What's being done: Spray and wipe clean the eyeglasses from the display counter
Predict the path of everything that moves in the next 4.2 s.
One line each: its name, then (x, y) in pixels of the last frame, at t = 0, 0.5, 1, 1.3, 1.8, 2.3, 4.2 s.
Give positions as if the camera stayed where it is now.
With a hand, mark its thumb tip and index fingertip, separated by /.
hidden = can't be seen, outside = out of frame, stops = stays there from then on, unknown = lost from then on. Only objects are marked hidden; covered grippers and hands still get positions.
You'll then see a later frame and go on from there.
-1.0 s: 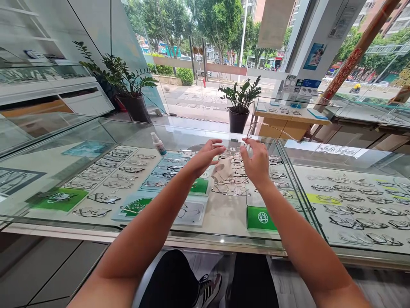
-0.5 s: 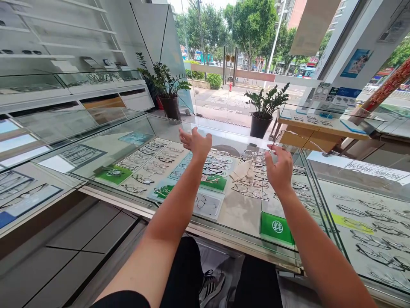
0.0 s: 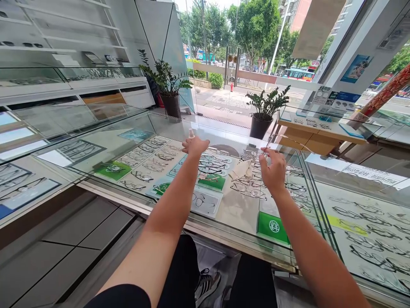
small spray bottle: (192, 137) (196, 120) (233, 135) (236, 141) (243, 149) (245, 150) hidden
left hand: (208, 142)/(200, 140) (206, 128)/(205, 119) (232, 146)/(226, 131) (233, 129)/(236, 141) (244, 139)/(243, 149) (245, 141)/(245, 151) unknown
right hand: (262, 155)/(260, 151) (270, 150)/(268, 146) (263, 152)/(260, 148) (259, 154)/(254, 152) (255, 158)/(249, 157) (253, 160)/(246, 159) (266, 151)/(260, 147)

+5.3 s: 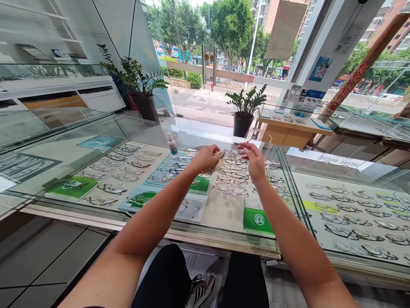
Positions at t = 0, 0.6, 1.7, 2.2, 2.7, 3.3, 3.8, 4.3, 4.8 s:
beige cleaning cloth: (217, 159) (210, 148) (222, 160) (218, 163) (223, 162) (227, 159) (227, 159) (230, 160) (232, 165)
left hand: (218, 156)/(219, 155) (217, 145)/(215, 145) (228, 140)/(226, 148) (230, 146)/(225, 146) (230, 143)/(227, 147) (228, 142)/(224, 145) (229, 143)/(222, 146) (233, 144)/(225, 147) (238, 151)/(232, 153)

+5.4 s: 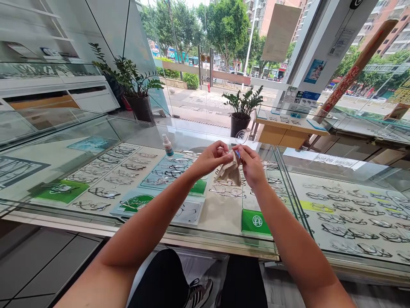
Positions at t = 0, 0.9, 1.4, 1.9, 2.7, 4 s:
beige cleaning cloth: (229, 169) (228, 170) (228, 166) (228, 159) (227, 160) (232, 164)
left hand: (236, 156)/(227, 154) (236, 157)/(235, 164) (238, 162)/(235, 167) (239, 157)/(235, 157) (240, 158)/(235, 160) (239, 162)/(235, 164)

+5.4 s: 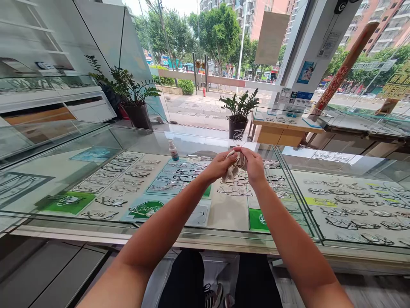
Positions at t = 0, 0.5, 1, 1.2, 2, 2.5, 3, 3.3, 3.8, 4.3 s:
beige cleaning cloth: (233, 165) (236, 164) (237, 162) (234, 163) (233, 164) (236, 165) (238, 165) (236, 165) (238, 166) (226, 158)
left hand: (241, 154)/(239, 161) (247, 162)/(243, 161) (246, 159)/(243, 158) (243, 154)/(239, 159) (243, 158)/(239, 160) (240, 154)/(235, 162) (246, 165)/(243, 164) (246, 161)/(242, 162) (237, 150)/(235, 162) (225, 138)/(229, 152)
right hand: (241, 147)/(235, 150) (240, 150)/(237, 153) (241, 149)/(237, 151) (240, 150)/(233, 152) (238, 147)/(233, 150) (240, 149)/(233, 151) (244, 150)/(239, 153) (242, 151)/(236, 155) (247, 145)/(243, 150) (239, 152)/(236, 157)

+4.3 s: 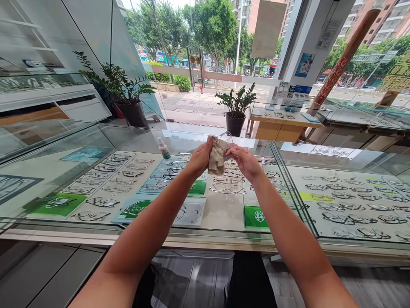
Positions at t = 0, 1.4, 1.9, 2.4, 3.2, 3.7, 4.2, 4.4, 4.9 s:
left hand: (215, 135)/(220, 149) (226, 150)/(225, 147) (226, 151)/(227, 150) (227, 149)/(226, 149) (219, 139)/(222, 150) (226, 151)/(226, 150) (222, 142)/(223, 149) (224, 147)/(226, 147) (221, 141)/(221, 151)
right hand: (230, 150)/(227, 155) (225, 151)/(225, 157) (223, 153)/(224, 159) (222, 155)/(221, 160) (222, 155)/(222, 162) (224, 153)/(226, 160) (222, 154)/(224, 162) (225, 152)/(226, 160) (221, 155)/(223, 165)

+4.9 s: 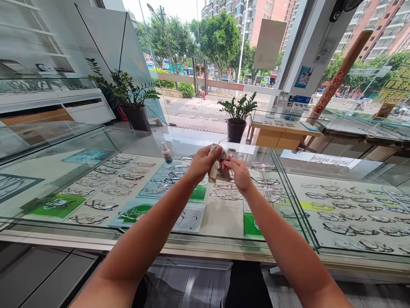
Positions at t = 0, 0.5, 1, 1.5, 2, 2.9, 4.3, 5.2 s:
thin-framed eyeglasses: (224, 158) (226, 157) (228, 156) (225, 157) (227, 158) (226, 158) (226, 160) (224, 145)
left hand: (224, 147)/(223, 157) (229, 156)/(227, 155) (226, 151)/(228, 154) (224, 148)/(224, 158) (230, 156)/(227, 157) (226, 150)/(223, 157) (232, 162)/(227, 144) (222, 148)/(209, 137)
right hand: (224, 160)/(225, 170) (226, 159)/(227, 169) (230, 157)/(231, 167) (225, 160)/(227, 170) (227, 161)/(228, 171) (225, 161)/(227, 171) (236, 158)/(234, 166) (233, 153)/(241, 143)

